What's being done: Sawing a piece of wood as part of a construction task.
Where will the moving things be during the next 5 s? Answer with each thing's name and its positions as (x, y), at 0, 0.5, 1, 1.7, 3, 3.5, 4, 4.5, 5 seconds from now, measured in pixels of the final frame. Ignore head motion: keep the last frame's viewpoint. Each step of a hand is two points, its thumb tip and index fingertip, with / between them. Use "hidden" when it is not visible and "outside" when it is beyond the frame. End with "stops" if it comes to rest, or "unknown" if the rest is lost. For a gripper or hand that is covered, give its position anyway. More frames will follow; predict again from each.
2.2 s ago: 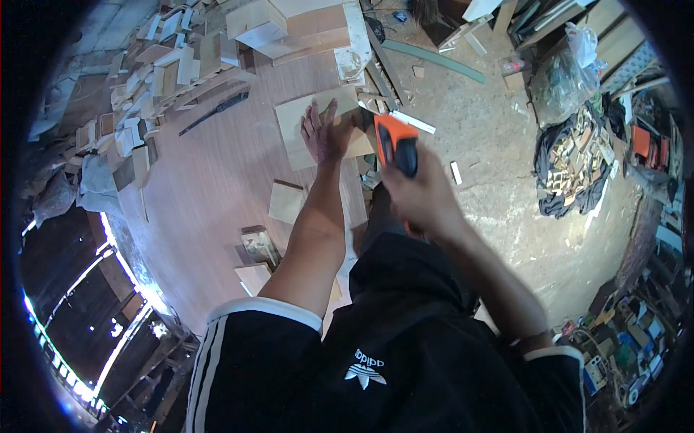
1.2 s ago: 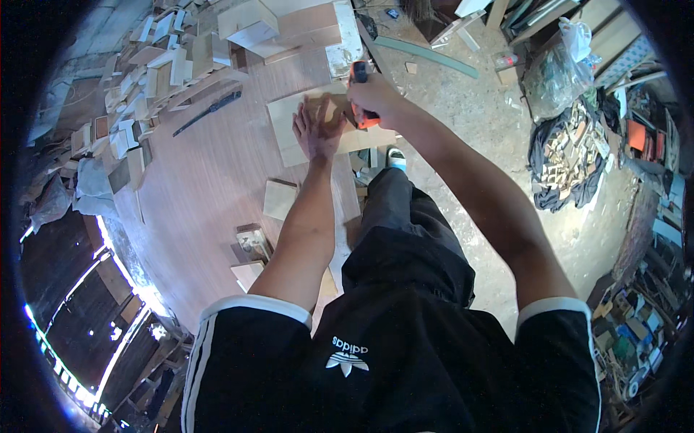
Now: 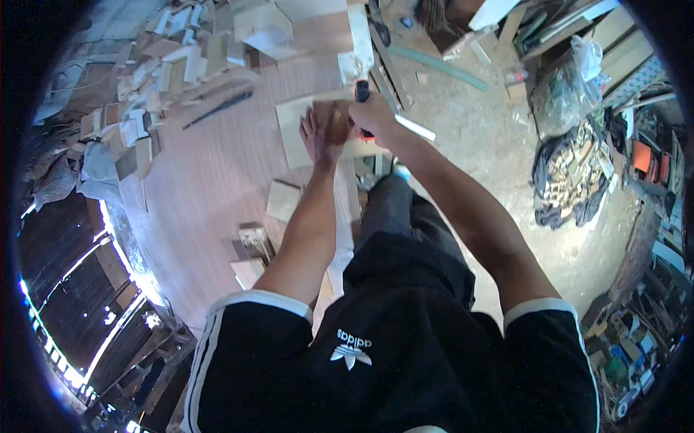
hand saw with orange and black handle: (361, 108) (361, 118) (362, 109) (368, 116) (373, 162) (371, 127) (362, 178) (368, 136) (367, 160)
right hand: (352, 107)/(353, 107) (351, 119)/(354, 117) (347, 119)/(350, 117) (359, 90)/(363, 96) (367, 198)/(368, 193) (363, 164)/(365, 156) (358, 211)/(360, 206) (361, 183)/(359, 175) (364, 192)/(365, 184)

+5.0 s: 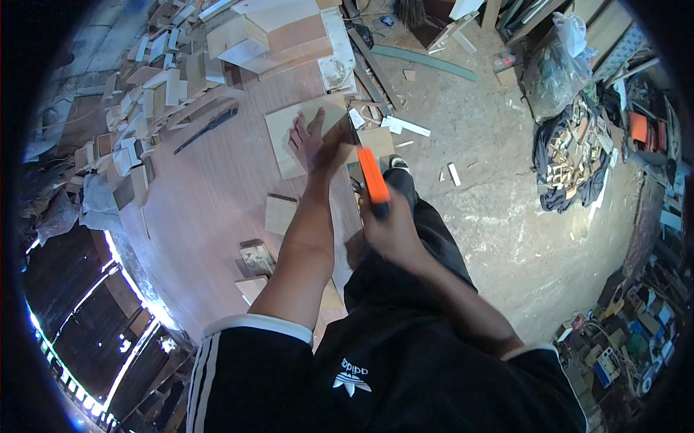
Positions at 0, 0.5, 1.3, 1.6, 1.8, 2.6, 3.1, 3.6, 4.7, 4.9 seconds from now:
hand saw with orange and black handle: (367, 160) (359, 164) (371, 133) (361, 132) (359, 137) (361, 121) (355, 119) (363, 119) stops
right hand: (366, 193)/(367, 185) (361, 198)/(361, 191) (362, 167)/(361, 161) (362, 159)/(360, 155) (359, 155)/(357, 153) (344, 133)/(346, 137) (344, 117)/(347, 117) (348, 118)/(353, 118) (353, 123)/(356, 125) (353, 98)/(357, 101)

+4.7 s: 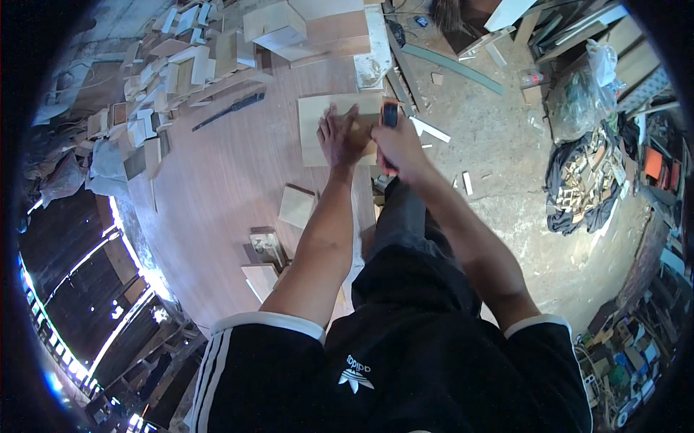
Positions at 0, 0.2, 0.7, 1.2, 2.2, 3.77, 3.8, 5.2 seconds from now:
hand saw with orange and black handle: (387, 123) (389, 121) (380, 112) (391, 116) (402, 151) (384, 123) (386, 125) (386, 116)
right hand: (377, 127)/(380, 129) (380, 102)/(383, 106) (367, 115)/(374, 114) (378, 123)/(379, 121) (402, 165)/(410, 150) (374, 141)/(380, 137) (376, 146)/(382, 141) (376, 124)/(376, 121)

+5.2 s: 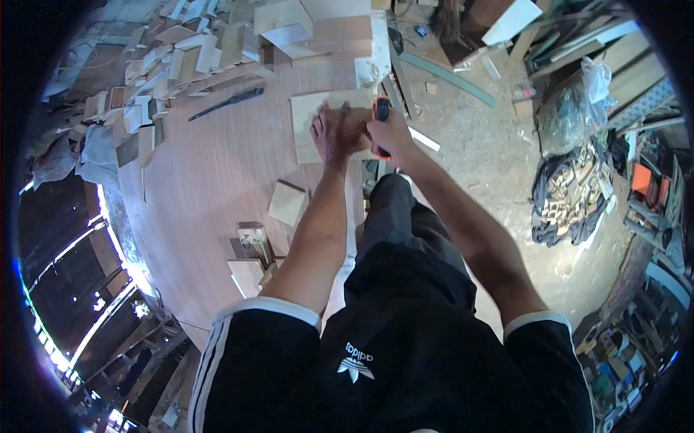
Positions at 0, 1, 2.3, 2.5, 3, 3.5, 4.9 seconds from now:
right hand: (370, 126)/(370, 124) (373, 129)/(374, 129) (380, 145)/(376, 138) (381, 141)/(377, 136) (379, 135)/(377, 133) (370, 123)/(373, 123) (371, 128)/(369, 125)

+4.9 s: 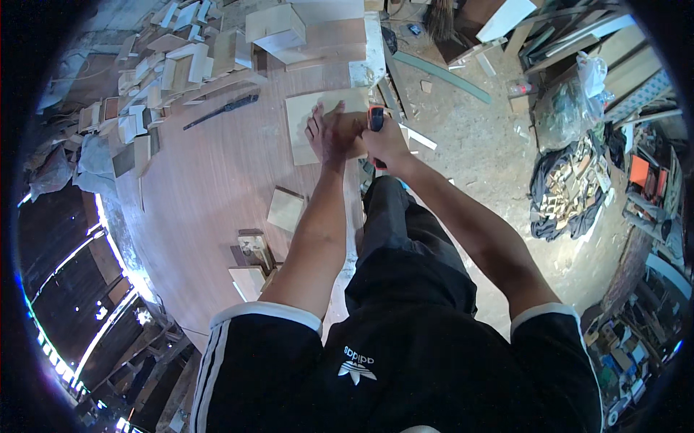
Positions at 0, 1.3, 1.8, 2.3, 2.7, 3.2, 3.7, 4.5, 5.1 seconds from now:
hand saw with orange and black handle: (375, 121) (370, 139) (366, 141) (364, 141) (372, 136) (376, 128) (376, 153) (380, 148) (549, 303)
right hand: (364, 135)/(362, 132) (372, 140)/(376, 138) (365, 144)/(364, 141) (366, 145)/(364, 145) (360, 143)/(361, 140) (364, 137)/(368, 138) (383, 160)/(385, 158) (375, 147)/(382, 147) (646, 262)/(605, 203)

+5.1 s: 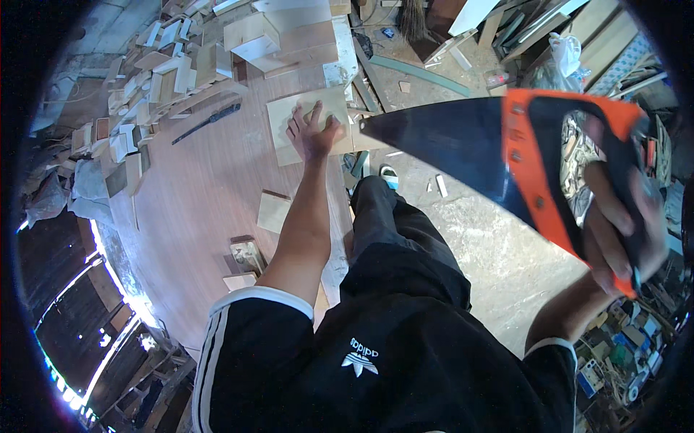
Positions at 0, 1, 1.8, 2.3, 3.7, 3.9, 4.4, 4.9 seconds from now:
hand saw with orange and black handle: (507, 152) (324, 177) (282, 188) stops
small square plywood piece: (370, 136) (370, 136) (370, 136) (365, 138) (424, 115) (424, 146) (372, 311) (346, 370)
left hand: (331, 120)/(319, 103) (197, 279)/(197, 267) (341, 179)/(329, 174) (334, 145)/(302, 127) (330, 140)/(320, 133) (376, 158)/(367, 144) (359, 278)/(352, 274) (343, 331)/(338, 320)
right hand: (640, 177)/(579, 129) (375, 169)/(357, 162) (379, 161)/(374, 160) (376, 150)/(370, 147) (439, 129)/(439, 131) (431, 148)/(420, 142) (392, 244)/(378, 237) (363, 323)/(357, 314)

